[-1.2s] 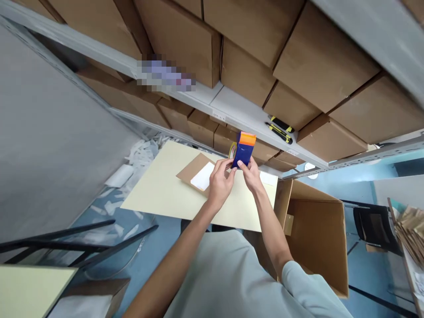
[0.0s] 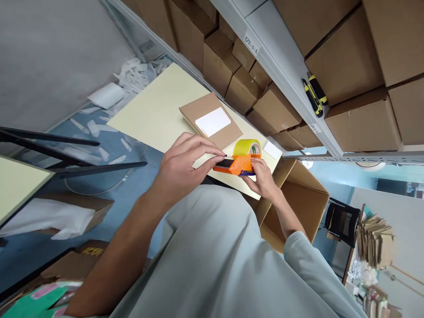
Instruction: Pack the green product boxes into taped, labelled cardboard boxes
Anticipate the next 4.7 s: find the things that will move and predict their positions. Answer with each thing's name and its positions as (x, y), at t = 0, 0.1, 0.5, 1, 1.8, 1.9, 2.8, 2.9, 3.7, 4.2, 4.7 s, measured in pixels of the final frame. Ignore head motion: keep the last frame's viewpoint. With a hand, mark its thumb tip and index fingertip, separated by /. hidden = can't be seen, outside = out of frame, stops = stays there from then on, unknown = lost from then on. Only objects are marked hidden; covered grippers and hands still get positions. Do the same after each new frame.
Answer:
small flat cardboard box with white label: (211, 123) (211, 123) (211, 123) (211, 123) (207, 118) (209, 117) (208, 113) (209, 113) (215, 130) (214, 129) (203, 128)
orange and blue tape dispenser: (240, 160) (239, 160) (242, 172) (241, 169) (240, 166) (239, 164) (207, 164) (215, 170) (229, 164) (225, 169) (213, 169)
left hand: (224, 156)/(222, 157) (218, 158)/(218, 159) (193, 160)/(195, 162) (200, 146)/(202, 144) (219, 137)/(212, 136) (219, 137)/(210, 132) (213, 114)/(197, 103) (213, 115)/(200, 103) (215, 132)/(212, 114) (240, 137)/(240, 132) (224, 147)/(228, 145)
right hand: (239, 177)/(241, 168) (236, 179)/(239, 169) (238, 181)/(242, 176) unknown

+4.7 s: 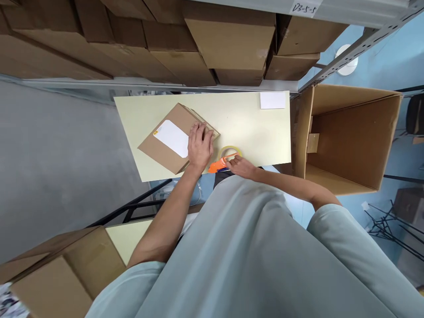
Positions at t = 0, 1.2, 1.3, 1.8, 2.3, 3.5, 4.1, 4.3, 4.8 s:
small flat cardboard box with white label: (176, 138) (172, 145) (174, 144) (182, 143) (183, 141) (173, 154) (180, 141) stops
orange and blue tape dispenser: (225, 161) (234, 152) (235, 153) (254, 148) (237, 124) outside hidden hidden hidden
left hand: (213, 138)/(216, 132) (209, 141)/(206, 133) (209, 137)/(210, 133) (221, 150)/(220, 147) (223, 150)/(222, 150) outside (198, 149)/(187, 136) (202, 156)/(195, 145) (204, 153)/(199, 144)
right hand: (234, 163)/(227, 160) (244, 159)/(238, 155) (245, 159)/(237, 154) (262, 153)/(256, 149) (245, 133)/(238, 124) outside (203, 79)/(203, 67) (218, 135)/(222, 133) (214, 137)/(217, 138)

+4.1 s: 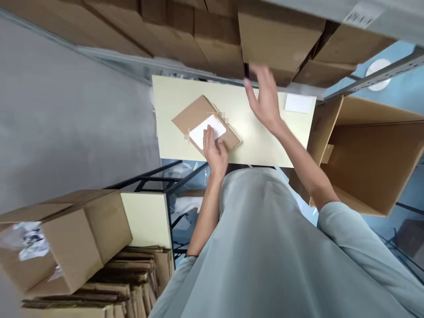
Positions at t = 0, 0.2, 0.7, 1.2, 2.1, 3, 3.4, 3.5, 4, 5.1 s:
small flat cardboard box with white label: (207, 129) (206, 128) (206, 129) (206, 130) (207, 131) (217, 127) (220, 129) (221, 129) (234, 125) (240, 119)
left hand: (219, 139)/(212, 125) (221, 147)/(216, 135) (222, 144)/(219, 135) (222, 143)/(219, 134) (211, 128)/(207, 118) (195, 124)/(198, 120) (199, 128)/(202, 119) (196, 127)/(201, 117) (215, 129)/(210, 115) (288, 115)/(286, 109)
right hand: (244, 75)/(243, 64) (240, 130)/(242, 128) (234, 131)/(236, 132) (237, 125)/(238, 127) (250, 141)/(245, 148) (248, 132)/(250, 127) (239, 136)/(254, 129) (240, 135)/(254, 127) (252, 135)/(266, 120) (301, 112)/(300, 111)

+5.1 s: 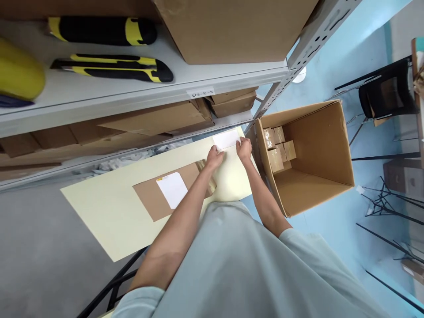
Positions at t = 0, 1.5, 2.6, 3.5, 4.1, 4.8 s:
white adhesive label: (227, 140) (208, 142) hidden (205, 146) (206, 136) (212, 144)
left hand: (226, 151)/(223, 145) (206, 144)/(203, 136) unknown
right hand: (238, 141)/(238, 139) (216, 146)/(211, 144) (221, 146)/(216, 134) stops

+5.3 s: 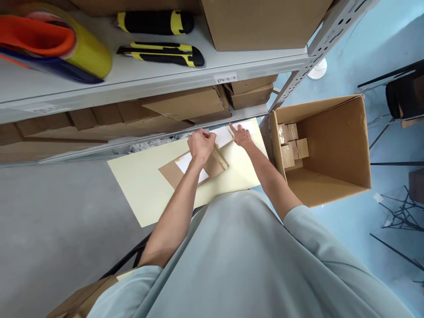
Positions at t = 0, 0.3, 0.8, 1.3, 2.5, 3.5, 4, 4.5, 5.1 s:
small flat cardboard box with white label: (193, 167) (193, 167) (188, 174) (176, 182) stops
white adhesive label: (221, 136) (197, 167) (174, 192) (146, 225) (95, 224) (127, 228) (123, 235) (113, 229) (149, 203)
white label backing paper: hidden hidden hidden hidden hidden (127, 222) (33, 237) outside hidden
left hand: (210, 136)/(211, 137) (176, 174)/(178, 175) (159, 198)/(161, 200) (118, 233)/(129, 225) (62, 271)/(82, 258) (117, 230)/(118, 229) unknown
right hand: (236, 135)/(231, 123) (235, 136)/(232, 123) (216, 178)/(213, 168) (159, 218)/(159, 210) (78, 242)/(121, 216) (137, 225)/(147, 223) (125, 240)/(139, 236) (116, 240)/(137, 235) (151, 230)/(157, 228)

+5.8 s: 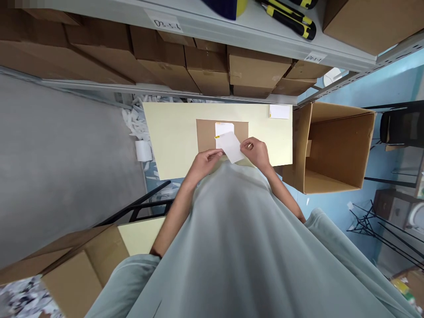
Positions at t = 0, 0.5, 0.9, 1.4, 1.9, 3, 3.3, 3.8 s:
white adhesive label: (231, 147) (214, 156) (221, 145) (225, 138) stops
left hand: (224, 152)/(223, 151) (216, 157)/(216, 154) (215, 149)/(213, 151) (216, 140)/(216, 143) (217, 139)/(218, 143) (222, 148)/(220, 128) (222, 144)/(219, 126) (216, 148)/(213, 130)
right hand: (243, 145)/(242, 147) (228, 164)/(225, 168) (228, 148)/(230, 151) (234, 138)/(233, 142) (233, 137)/(232, 141) (228, 142)/(231, 126) (228, 144)/(230, 129) (230, 143)/(237, 127)

